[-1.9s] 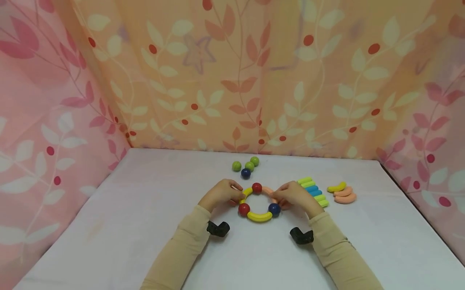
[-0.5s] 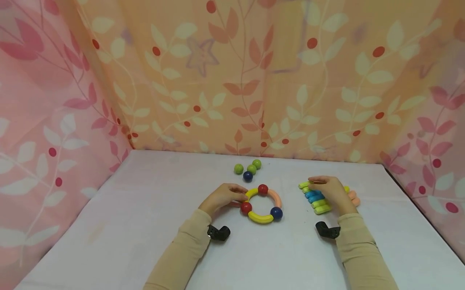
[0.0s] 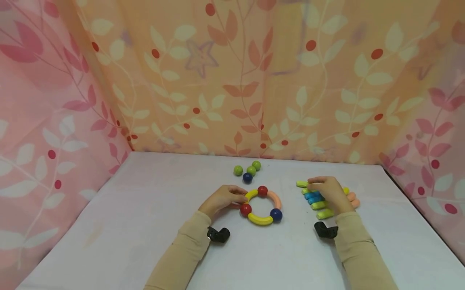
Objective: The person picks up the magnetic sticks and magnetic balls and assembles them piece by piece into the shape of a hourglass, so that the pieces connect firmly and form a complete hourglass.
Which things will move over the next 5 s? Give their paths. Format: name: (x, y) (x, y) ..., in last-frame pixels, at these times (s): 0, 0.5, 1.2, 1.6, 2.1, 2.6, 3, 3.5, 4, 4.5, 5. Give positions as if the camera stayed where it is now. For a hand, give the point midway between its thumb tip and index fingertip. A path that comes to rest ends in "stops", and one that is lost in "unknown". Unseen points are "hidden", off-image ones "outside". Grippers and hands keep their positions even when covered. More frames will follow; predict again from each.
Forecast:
lime green magnetic stick: (303, 184) (301, 185) (267, 181) (262, 186) (263, 187) (263, 187) (263, 187) (263, 187) (262, 191) (255, 194) (254, 194)
lime green magnetic stick: (306, 191) (306, 191) (306, 191) (306, 191) (306, 191) (306, 191) (306, 191) (306, 190) (305, 188) (303, 184) (289, 192)
right hand: (308, 183) (302, 184) (267, 182) (261, 185) (274, 198) (299, 179) (311, 185) (308, 186) (306, 189) (303, 186) (288, 193)

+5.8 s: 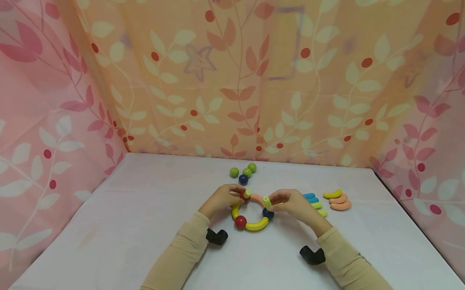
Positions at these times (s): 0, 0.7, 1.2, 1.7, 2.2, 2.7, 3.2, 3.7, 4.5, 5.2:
lime green magnetic stick: (267, 203) (268, 205) (271, 199) (271, 198) stops
blue magnetic stick: (310, 196) (310, 196) (307, 196) (304, 197) (302, 194) (289, 202) (264, 213) (260, 213) (257, 213) (264, 213)
right hand: (267, 205) (270, 214) (283, 197) (304, 195) (302, 194) (286, 200) (263, 211) (260, 212) (258, 211) (263, 212)

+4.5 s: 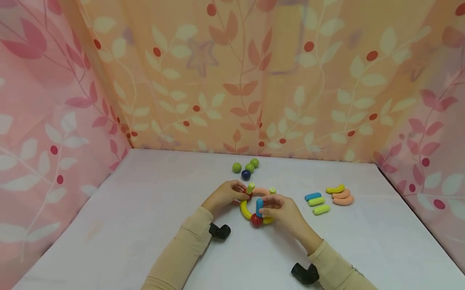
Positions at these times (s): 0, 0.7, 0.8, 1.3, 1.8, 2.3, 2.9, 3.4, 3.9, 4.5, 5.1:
blue magnetic stick: (259, 208) (266, 208) (269, 206) (273, 204) (270, 200) stops
left hand: (247, 196) (250, 194) (251, 194) (252, 196) (258, 196) (259, 195) (259, 196) (259, 195) (258, 195) (234, 165) (237, 165)
right hand: (260, 206) (265, 208) (268, 207) (271, 202) (270, 196) (268, 196) (267, 195) (267, 195) (267, 195) (273, 203) (274, 205)

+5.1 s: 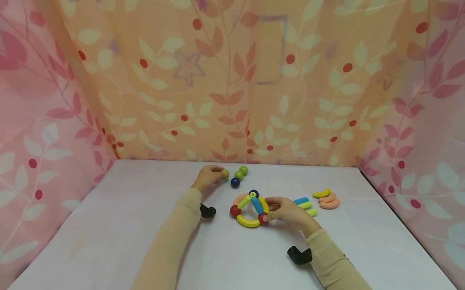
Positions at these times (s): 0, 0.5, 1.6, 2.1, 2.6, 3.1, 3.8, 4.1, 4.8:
green magnetic ball: (225, 174) (249, 183) (252, 190) stops
blue magnetic stick: (301, 201) (301, 201) (301, 201) (301, 201) (301, 201) (296, 199) (276, 181) (253, 174) (245, 179)
left hand: (225, 172) (249, 185) (242, 203) (239, 204) stops
right hand: (263, 211) (263, 211) (262, 209) (265, 207) (297, 190) (294, 199) (273, 179) (250, 172) (242, 175)

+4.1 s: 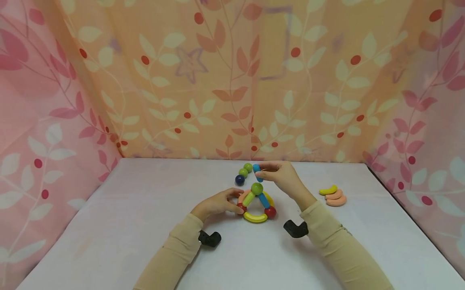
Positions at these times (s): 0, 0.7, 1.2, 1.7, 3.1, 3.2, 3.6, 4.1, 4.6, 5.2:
lime green magnetic stick: (248, 199) (248, 199) (248, 199) (248, 199) (248, 199) (248, 199) (248, 199) (248, 199) (250, 201) (253, 209)
blue magnetic stick: (258, 172) (250, 177) (251, 177) (251, 177) (251, 177) (251, 177) (251, 177) (251, 177) (251, 178) (249, 186)
lime green magnetic stick: (312, 204) (312, 204) (312, 204) (312, 204) (301, 196) (293, 192) (270, 176) (263, 177) (263, 178) (260, 181)
left hand: (244, 203) (244, 203) (244, 204) (244, 204) (244, 203) (244, 203) (244, 203) (244, 204) (245, 205) (238, 211)
right hand: (256, 170) (247, 173) (271, 177) (305, 190) (299, 198) (293, 193) (269, 174) (262, 177) (270, 204) (269, 206)

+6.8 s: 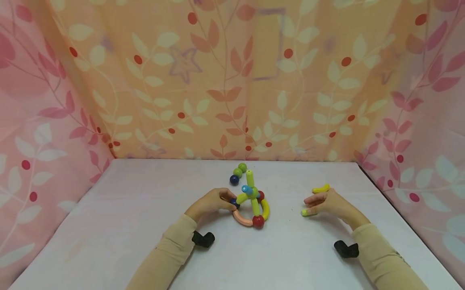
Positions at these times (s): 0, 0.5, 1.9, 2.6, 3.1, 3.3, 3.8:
lime green magnetic stick: (308, 212) (296, 202) (262, 185) stops
left hand: (235, 205) (236, 208) (236, 208) (229, 182) (236, 179) (237, 182) (228, 182)
right hand: (305, 208) (293, 203) (261, 185) (267, 187) (264, 199) (264, 200) (263, 203)

